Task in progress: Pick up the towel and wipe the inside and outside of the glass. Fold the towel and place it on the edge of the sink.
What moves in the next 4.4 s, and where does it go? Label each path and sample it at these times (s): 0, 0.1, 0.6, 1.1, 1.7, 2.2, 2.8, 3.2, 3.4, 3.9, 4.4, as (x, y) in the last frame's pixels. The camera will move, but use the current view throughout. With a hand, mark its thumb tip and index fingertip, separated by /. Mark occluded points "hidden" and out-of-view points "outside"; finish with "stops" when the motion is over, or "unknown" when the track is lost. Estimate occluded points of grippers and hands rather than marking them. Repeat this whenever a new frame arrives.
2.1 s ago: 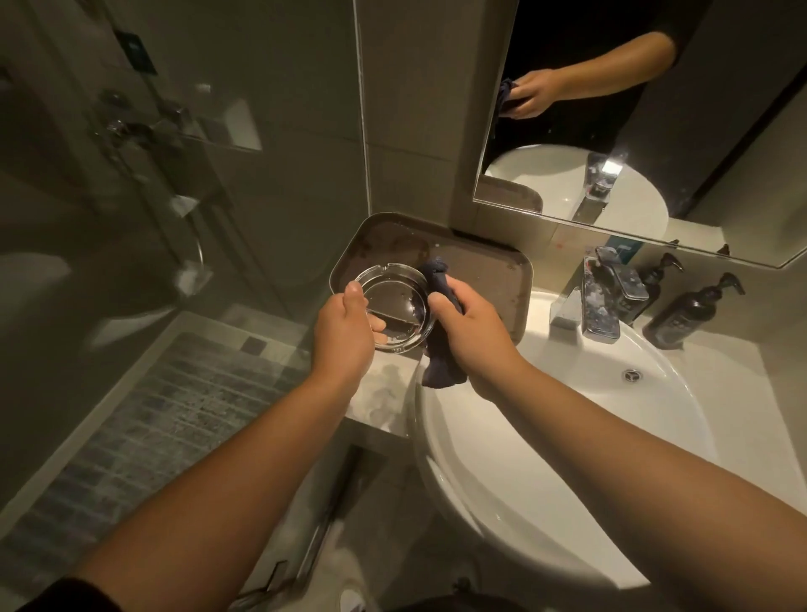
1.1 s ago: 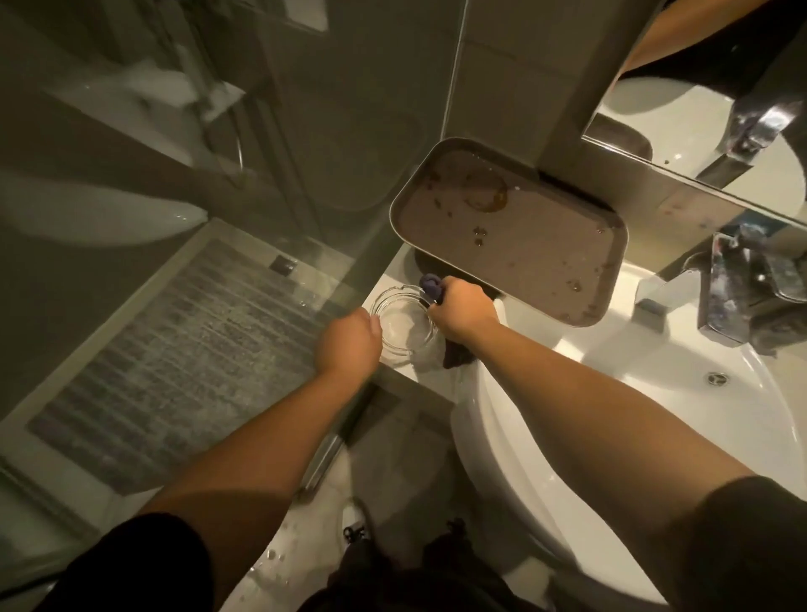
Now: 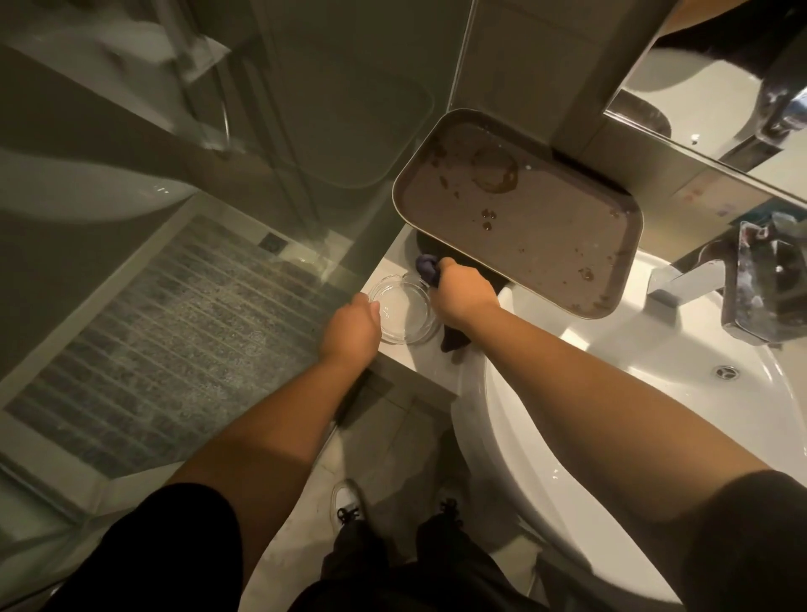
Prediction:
dark blue towel: (441, 297) (442, 295) (450, 290) (566, 384) outside outside outside outside outside (581, 535) (563, 536)
left hand: (371, 299)/(361, 307) (373, 300)/(361, 308) (432, 260)/(430, 276) (524, 346)/(551, 331) (718, 602)/(758, 585) outside outside/(611, 559) outside outside (562, 480)/(561, 472) (588, 519)/(583, 469)
right hand: (433, 285)/(438, 268) (430, 285)/(436, 267) (453, 311)/(462, 278) (553, 450)/(572, 369) outside outside outside outside outside (650, 542)/(658, 519) (637, 545)/(649, 520)

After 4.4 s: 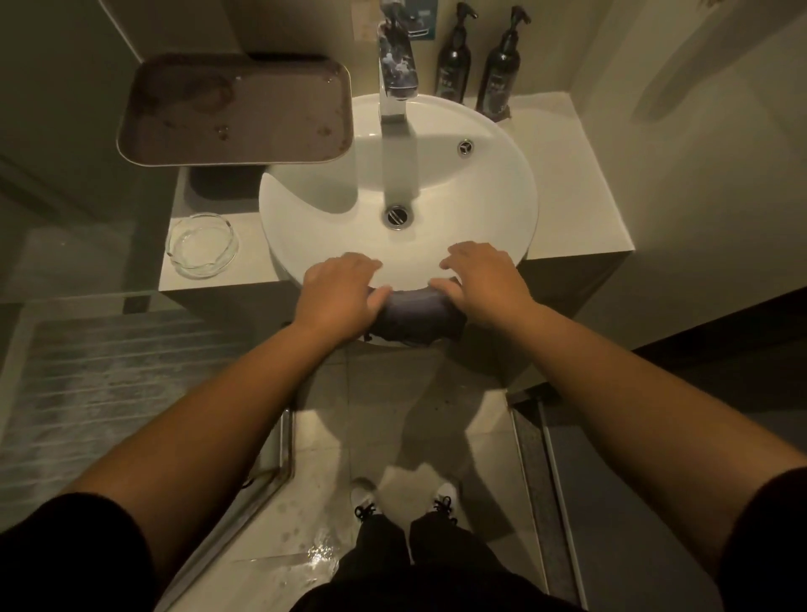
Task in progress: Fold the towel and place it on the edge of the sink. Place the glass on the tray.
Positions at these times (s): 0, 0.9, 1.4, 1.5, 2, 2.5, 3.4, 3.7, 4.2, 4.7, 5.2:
clear glass ashtray: (202, 245) (202, 245) (202, 245) (202, 245) (202, 245) (202, 245) (199, 242) (181, 209) (184, 135) (200, 92) (193, 73)
left hand: (387, 283)/(375, 258) (362, 341)/(329, 275) (296, 355)/(231, 301) (281, 359)/(215, 308) (210, 318)/(153, 277) (194, 280)/(140, 235) (207, 272)/(163, 226) (193, 245)/(140, 193) (195, 179)/(139, 110) (205, 132)/(158, 70) (198, 105)/(154, 54)
right hand: (428, 279)/(443, 265) (407, 325)/(413, 265) (339, 339)/(337, 275) (327, 338)/(322, 274) (232, 296)/(226, 240) (202, 271)/(194, 210) (228, 261)/(201, 214) (202, 231)/(177, 177) (201, 167)/(183, 103) (216, 122)/(212, 63) (209, 97)/(206, 52)

